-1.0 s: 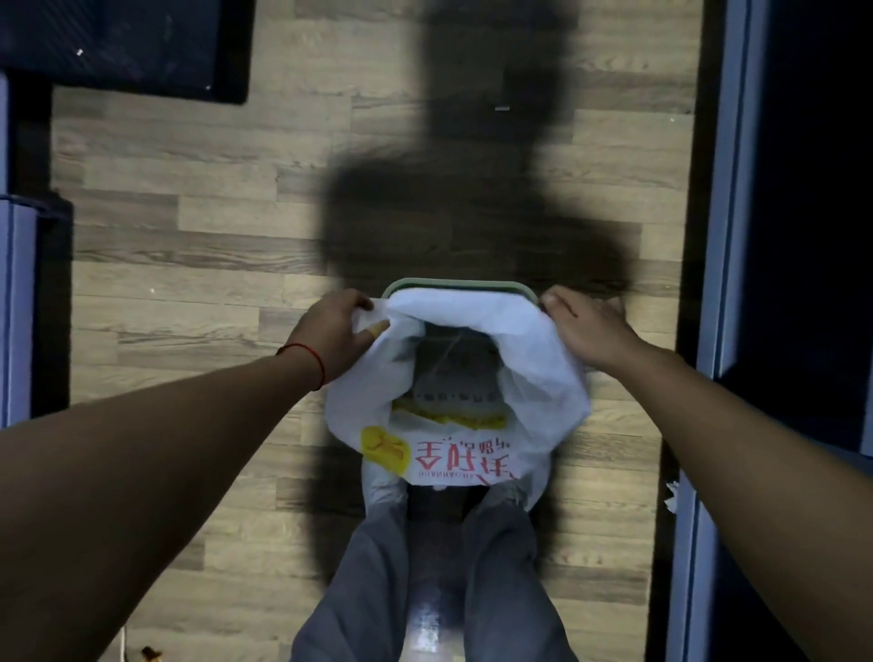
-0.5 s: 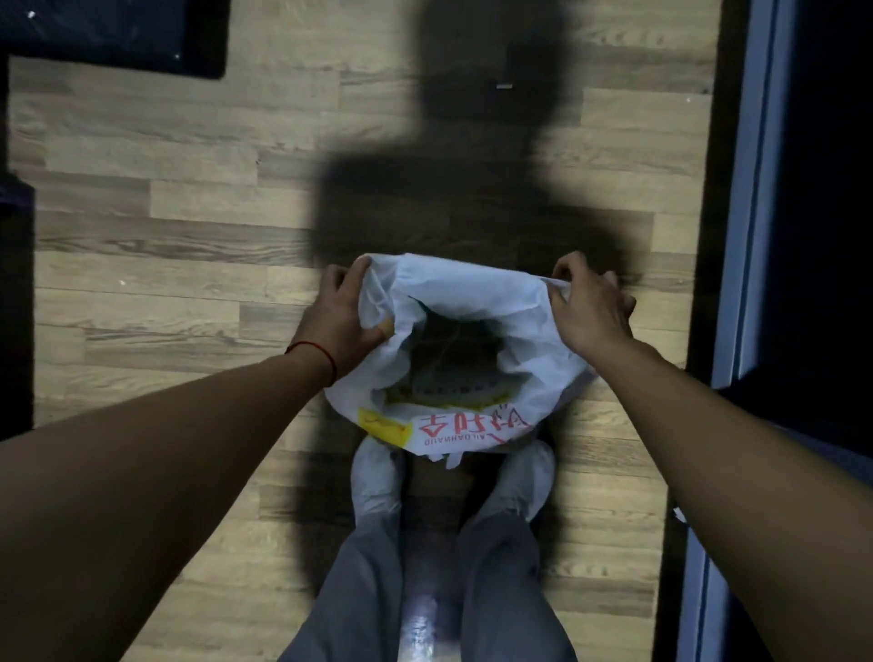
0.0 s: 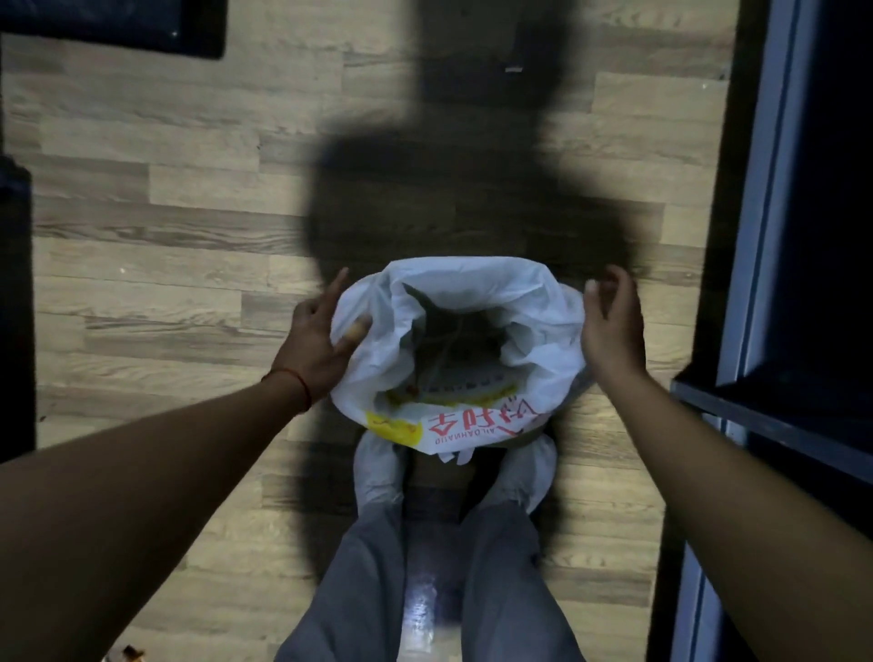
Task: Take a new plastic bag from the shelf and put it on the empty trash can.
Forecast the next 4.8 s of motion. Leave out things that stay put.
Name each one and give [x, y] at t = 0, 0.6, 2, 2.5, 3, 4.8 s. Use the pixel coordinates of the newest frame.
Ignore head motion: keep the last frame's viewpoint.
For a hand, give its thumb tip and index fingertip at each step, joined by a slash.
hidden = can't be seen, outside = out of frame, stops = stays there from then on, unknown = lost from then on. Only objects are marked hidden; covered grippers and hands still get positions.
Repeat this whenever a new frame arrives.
white plastic bag with red and yellow print: [460, 356] [466, 357] [466, 385] [464, 373] [467, 362] [477, 364]
left hand: [371, 313]/[347, 272] [369, 387]/[363, 378] [378, 443]/[363, 369] [383, 420]/[371, 379] [370, 425]/[379, 373] [444, 361]/[442, 301]
right hand: [593, 280]/[608, 266] [562, 413]/[567, 416] [502, 483]/[505, 481] [499, 470]/[494, 468] [522, 446]/[525, 443] [426, 375]/[437, 333]

